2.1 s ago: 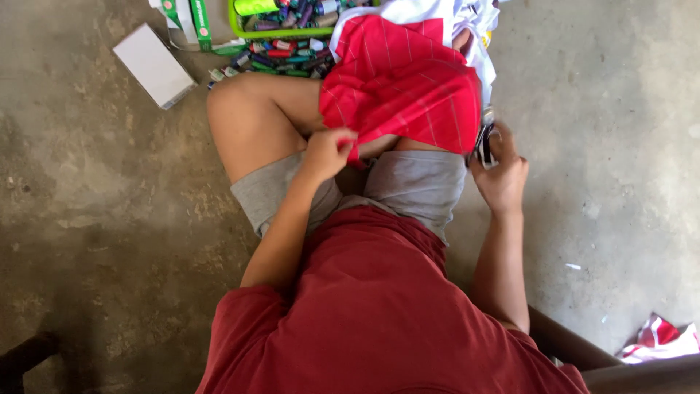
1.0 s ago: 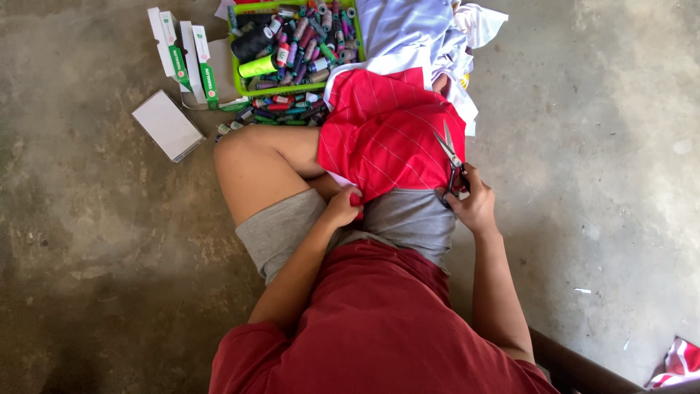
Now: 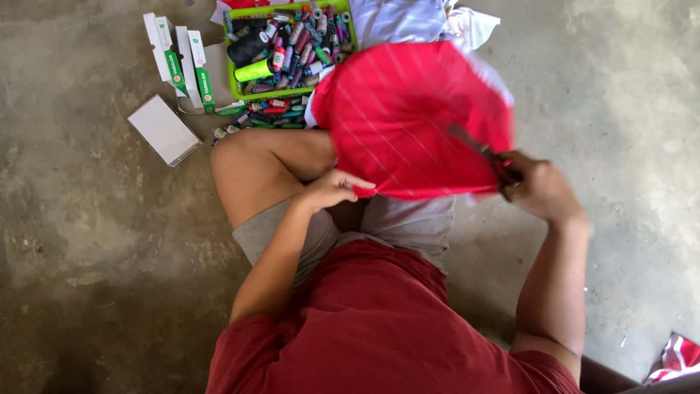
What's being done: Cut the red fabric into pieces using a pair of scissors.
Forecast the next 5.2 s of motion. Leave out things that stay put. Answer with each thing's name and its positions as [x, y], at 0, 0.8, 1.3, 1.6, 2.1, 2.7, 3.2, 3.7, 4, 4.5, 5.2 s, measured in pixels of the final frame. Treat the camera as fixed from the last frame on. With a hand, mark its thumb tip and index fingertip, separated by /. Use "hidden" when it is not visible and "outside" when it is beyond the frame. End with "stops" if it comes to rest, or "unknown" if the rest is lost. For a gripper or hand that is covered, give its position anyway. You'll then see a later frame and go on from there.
red pinstriped fabric: [416, 123] [395, 126] [395, 130] [400, 122] [399, 122] [398, 122] [398, 124] stops
black-handled scissors: [489, 155] [403, 162] [385, 177] [392, 177] [393, 185] stops
left hand: [357, 199]/[375, 186] [363, 167]/[364, 148] [372, 180]/[383, 174] [365, 137]/[375, 119] [367, 127]/[364, 93] [375, 143]/[375, 99] [380, 152]/[382, 104] [379, 152]/[375, 102] [377, 153]/[373, 102] [377, 157]/[370, 101] [378, 159]/[370, 102]
right hand: [514, 186]/[494, 160] [407, 189]/[398, 176] [385, 200]/[378, 181] [398, 210]/[385, 182] [402, 217]/[389, 191] [400, 219]/[387, 193] [396, 219]/[388, 189] [393, 222]/[386, 191] stops

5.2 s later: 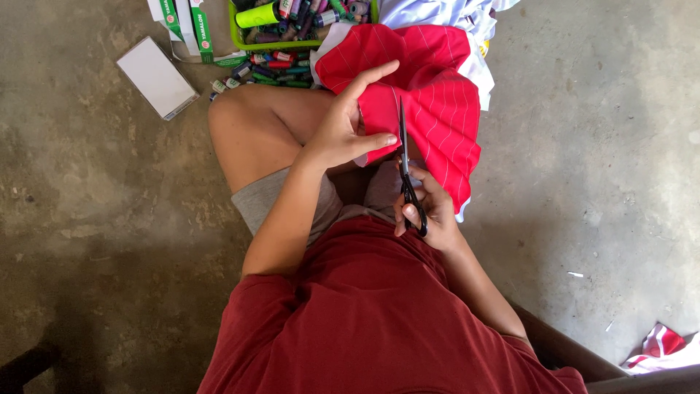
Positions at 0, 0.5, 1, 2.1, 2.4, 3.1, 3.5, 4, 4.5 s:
red pinstriped fabric: [421, 98] [420, 100] [422, 100] [423, 101] [419, 102] [403, 111] [522, 34] [408, 98] [413, 104]
black-handled scissors: [405, 166] [404, 167] [405, 166] [400, 170] [403, 184] [448, 163] [696, 126] [497, 146] [388, 155]
left hand: [399, 136]/[396, 68] [400, 137]/[397, 79] [400, 136]/[398, 77] [395, 143]/[390, 71] [374, 124]/[373, 66] [364, 151]/[368, 147] [397, 46]/[406, 28] [375, 165]/[380, 152] [375, 152]/[375, 145]
right hand: [406, 208]/[402, 168] [405, 207]/[401, 166] [403, 208]/[402, 166] [395, 209]/[398, 172] [411, 223]/[407, 185] [465, 196]/[459, 176] outside/[694, 107] [492, 176]/[499, 150] [376, 175]/[389, 159]

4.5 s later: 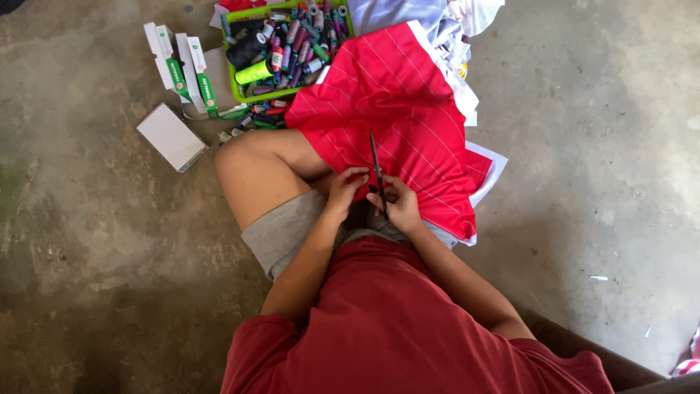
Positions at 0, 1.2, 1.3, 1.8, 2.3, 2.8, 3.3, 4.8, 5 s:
red pinstriped fabric: [396, 126] [387, 127] [387, 132] [389, 142] [391, 144] [389, 145] [387, 147] [381, 153] [381, 153]
black-handled scissors: [378, 175] [390, 177] [389, 179] [388, 202] stops
left hand: [368, 175]/[367, 168] [348, 172]/[360, 162] [346, 166]/[360, 154] [360, 143]/[356, 114] [353, 154]/[349, 107] [351, 159]/[348, 112] [363, 170]/[354, 115] [364, 182]/[354, 124] [363, 180]/[353, 123]
right hand: [369, 196]/[380, 179] [404, 193]/[388, 178] [404, 203]/[384, 182] [403, 243]/[390, 200] [406, 241]/[391, 204] [403, 237]/[389, 203] [398, 241]/[388, 202] [389, 249]/[388, 203] [387, 251]/[388, 205]

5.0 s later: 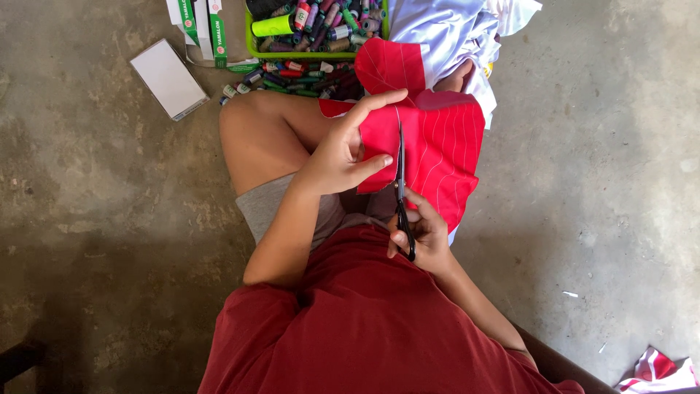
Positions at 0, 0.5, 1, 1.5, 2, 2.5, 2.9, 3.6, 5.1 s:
red pinstriped fabric: [422, 131] [420, 131] [406, 133] [401, 132] [415, 134] [516, 84] [438, 124] [463, 215] [432, 124]
black-handled scissors: [400, 190] [397, 191] [445, 171] [427, 163] [482, 133] [667, 136] [511, 156] [644, 219] [484, 161]
left hand: [394, 158]/[401, 91] [389, 159]/[396, 91] [353, 155]/[362, 150] [364, 193]/[369, 185] [358, 117]/[366, 124] [402, 135]/[411, 127] [395, 170]/[399, 165] [364, 272]/[396, 272] [404, 175]/[408, 165]
right hand: [395, 235]/[403, 189] [389, 233]/[400, 187] [420, 195]/[453, 166] [429, 192]/[437, 164] [475, 131]/[479, 123] [606, 171]/[649, 142] [485, 171]/[504, 160] [603, 254]/[618, 204] [468, 194]/[470, 173]

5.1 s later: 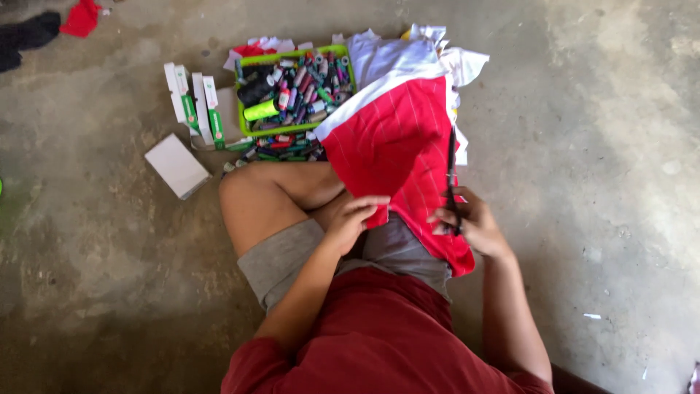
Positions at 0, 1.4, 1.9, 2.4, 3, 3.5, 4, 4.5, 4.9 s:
red pinstriped fabric: [399, 159] [400, 161] [400, 150] [403, 145] [399, 149] stops
black-handled scissors: [451, 184] [444, 190] [428, 201] [408, 215] [403, 218] [393, 224] [389, 222] stops
left hand: [382, 207]/[386, 198] [381, 214]/[386, 207] [372, 178]/[369, 156] [368, 172]/[371, 146] [351, 168]/[363, 153] [373, 180]/[364, 150] [374, 190]/[361, 149] stops
right hand: [442, 215]/[442, 196] [440, 208]/[438, 188] [430, 224]/[425, 196] [411, 245]/[403, 212] [406, 245]/[399, 214] [402, 256]/[392, 223] [397, 257]/[389, 221] [388, 251]/[387, 218] [388, 251]/[386, 217]

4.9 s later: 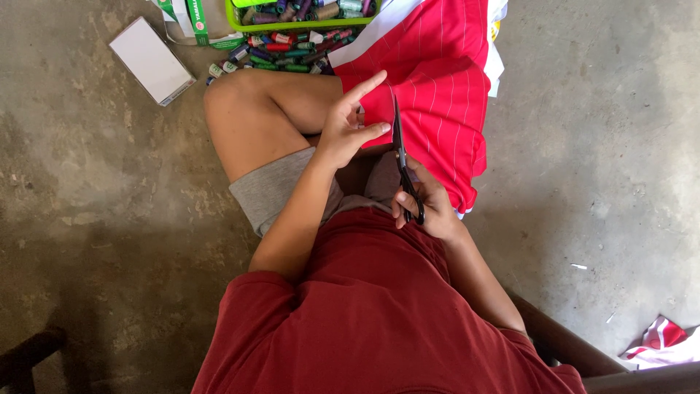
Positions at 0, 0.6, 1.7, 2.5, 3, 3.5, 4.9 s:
red pinstriped fabric: [433, 79] [434, 78] [423, 91] [563, 81] [565, 123] [539, 83] [456, 107]
black-handled scissors: [401, 160] [400, 160] [465, 152] [698, 175] outside outside [448, 157]
left hand: [390, 127]/[379, 72] [388, 128]/[377, 73] [367, 124]/[367, 96] [403, 85]/[412, 39] [414, 43]/[435, 9] [411, 139]/[449, 101] [414, 128]/[425, 97]
right hand: [399, 196]/[401, 156] [397, 196]/[400, 155] [445, 179]/[460, 147] outside unknown

